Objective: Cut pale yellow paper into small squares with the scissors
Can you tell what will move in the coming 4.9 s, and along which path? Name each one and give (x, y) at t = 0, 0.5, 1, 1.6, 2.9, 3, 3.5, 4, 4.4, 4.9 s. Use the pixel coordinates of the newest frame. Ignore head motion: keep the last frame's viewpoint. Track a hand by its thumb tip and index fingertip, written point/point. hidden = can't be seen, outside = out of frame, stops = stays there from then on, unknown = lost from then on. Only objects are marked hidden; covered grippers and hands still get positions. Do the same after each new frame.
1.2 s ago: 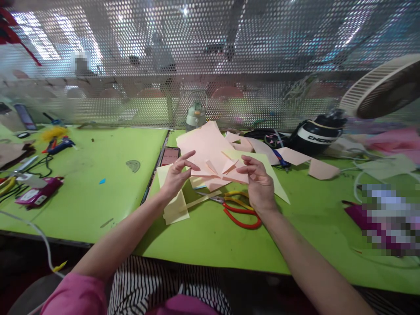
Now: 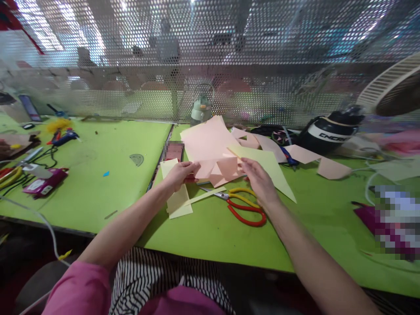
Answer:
small folded pink paper piece: (219, 170) (213, 173) (214, 177) (219, 177) (217, 170) (218, 170) (219, 167) (219, 168) (224, 173) (223, 176)
left hand: (204, 162)/(199, 168) (207, 161)/(203, 163) (203, 160)/(202, 162) (205, 158)/(201, 163) (212, 172)/(213, 176) (212, 174)/(214, 176) (201, 159)/(195, 162) (200, 162)/(196, 165) (200, 163)/(202, 160) (205, 166)/(205, 160)
right hand: (242, 161)/(238, 162) (215, 161)/(215, 166) (205, 162)/(209, 169) (209, 162)/(212, 168) (211, 169)/(211, 166) (214, 169)/(213, 165) (239, 152)/(241, 154) (230, 171)/(230, 169) (243, 168)/(243, 170) (241, 168)/(236, 162)

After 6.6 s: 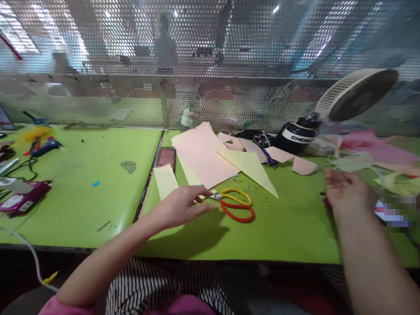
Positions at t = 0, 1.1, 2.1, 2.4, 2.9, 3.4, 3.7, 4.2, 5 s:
scissors with red and yellow handles: (230, 202) (211, 192) (234, 206) (232, 203) (218, 191) stops
narrow pale yellow paper strip: (199, 199) (197, 227) (185, 216) (189, 209) (188, 211) (188, 212) (188, 213) (187, 214) (185, 219)
left hand: (214, 203)/(216, 197) (197, 222)/(195, 217) (201, 190)/(199, 192) (197, 183)/(193, 184) (195, 183)/(193, 178) (195, 185)/(192, 176) (195, 185)/(192, 176) (195, 184)/(190, 174) (193, 186)/(195, 176)
right hand: (337, 152)/(341, 167) (214, 203)/(211, 200) (235, 210)/(235, 207) (230, 210)/(228, 203) (219, 197)/(219, 189) (217, 197)/(214, 188) (216, 197)/(214, 188) (215, 197)/(215, 187) (251, 163)/(253, 160)

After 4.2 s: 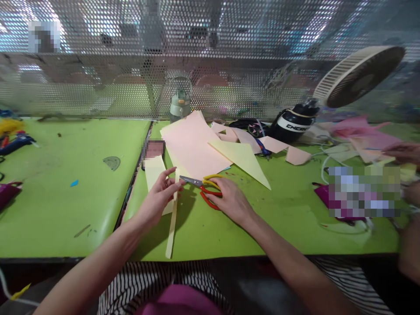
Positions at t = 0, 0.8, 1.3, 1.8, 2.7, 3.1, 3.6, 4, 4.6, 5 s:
scissors with red and yellow handles: (206, 187) (207, 198) stops
narrow pale yellow paper strip: (174, 214) (165, 227) stops
pink folded paper with two wings: (287, 149) (287, 149) (286, 148) (287, 139) (198, 158) (190, 172) (195, 185) (190, 183) (185, 180) (185, 179)
left hand: (182, 181)/(178, 169) (180, 183)/(183, 171) (185, 188)/(190, 178) (184, 184)/(188, 176) (188, 179)/(184, 155) (190, 180)/(189, 178) (193, 185)/(193, 186) (189, 182)/(188, 185) (185, 179)/(185, 183) (184, 178)/(185, 182)
right hand: (206, 192)/(206, 182) (244, 154)/(246, 151) (256, 147)/(263, 148) (263, 139)/(274, 134) (262, 138)/(228, 141) (211, 169)/(213, 154) (207, 174)/(214, 153) (206, 170)/(205, 161) (194, 188)/(195, 190) (196, 188)/(194, 187)

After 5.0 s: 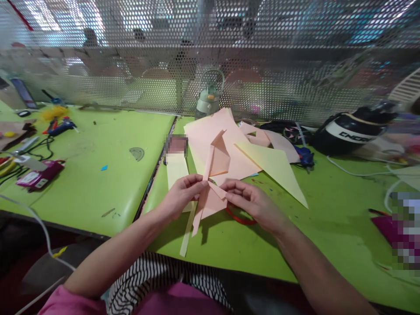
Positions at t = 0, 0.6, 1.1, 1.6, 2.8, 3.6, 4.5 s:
pink folded paper with two wings: (212, 183) (212, 181) (212, 182) (225, 205) (232, 185) (282, 146) (283, 138)
left hand: (209, 181)/(209, 184) (208, 179)/(205, 178) (209, 181)/(205, 180) (222, 202)/(219, 200) (207, 183)/(208, 177) (206, 180)/(208, 170) (214, 197)/(221, 191)
right hand: (222, 194)/(218, 192) (227, 182)/(220, 185) (232, 177)/(226, 175) unknown

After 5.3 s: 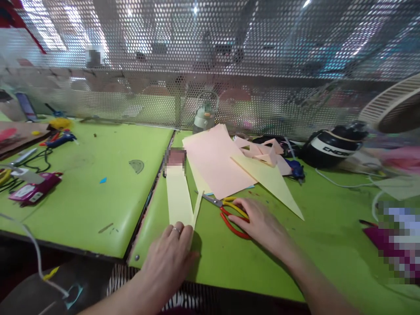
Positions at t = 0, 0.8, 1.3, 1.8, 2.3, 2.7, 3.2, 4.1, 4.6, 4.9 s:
scissors with red and yellow handles: (230, 212) (244, 223) (244, 218) stops
narrow pale yellow paper strip: (196, 214) (191, 226) (193, 219) (197, 235) (204, 243) (205, 244) (211, 238) (213, 238) stops
left hand: (190, 249)/(191, 241) (182, 278)/(191, 268) (196, 249)/(198, 252) (208, 231)/(204, 238) (217, 233)/(213, 240) (219, 233)/(213, 240) (219, 235)/(215, 240) (220, 239)/(218, 239) (221, 238)/(218, 242) (221, 241)/(217, 244)
right hand: (231, 214)/(231, 207) (247, 229)/(246, 216) (200, 261)/(198, 245) (206, 238)/(207, 235) (217, 228)/(214, 228) (222, 235)/(213, 229) (220, 233)/(216, 230) (220, 229)/(219, 236) (221, 232)/(221, 239) (220, 233)/(220, 240)

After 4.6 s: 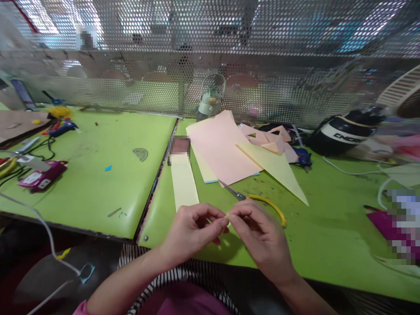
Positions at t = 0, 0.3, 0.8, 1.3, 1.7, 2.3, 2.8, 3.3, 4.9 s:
scissors with red and yellow handles: (254, 200) (254, 200) (254, 200) (254, 200) (254, 200) (254, 200) (254, 200) (254, 200) (250, 222)
narrow pale yellow paper strip: (226, 218) (226, 220) (226, 222) (228, 226) (225, 226) (218, 217) (212, 206) (213, 211) (216, 217)
small folded pink paper piece: hidden hidden (283, 164) (285, 162) (297, 170) (235, 190) (210, 179) (217, 166) (212, 167)
left hand: (230, 220)/(226, 224) (230, 222)/(226, 225) (231, 224)/(224, 231) (233, 223)/(225, 232) (223, 216)/(219, 222) (223, 216)/(215, 220) (214, 204)/(210, 210) (209, 221)/(204, 223) (211, 205)/(205, 209)
right hand: (230, 214)/(230, 220) (229, 215)/(229, 221) (229, 218)/(229, 224) (270, 175)/(276, 169) (308, 167)/(300, 165) (246, 161)/(238, 160) (218, 193)/(215, 196) (228, 163)/(224, 162) (236, 237)/(237, 218)

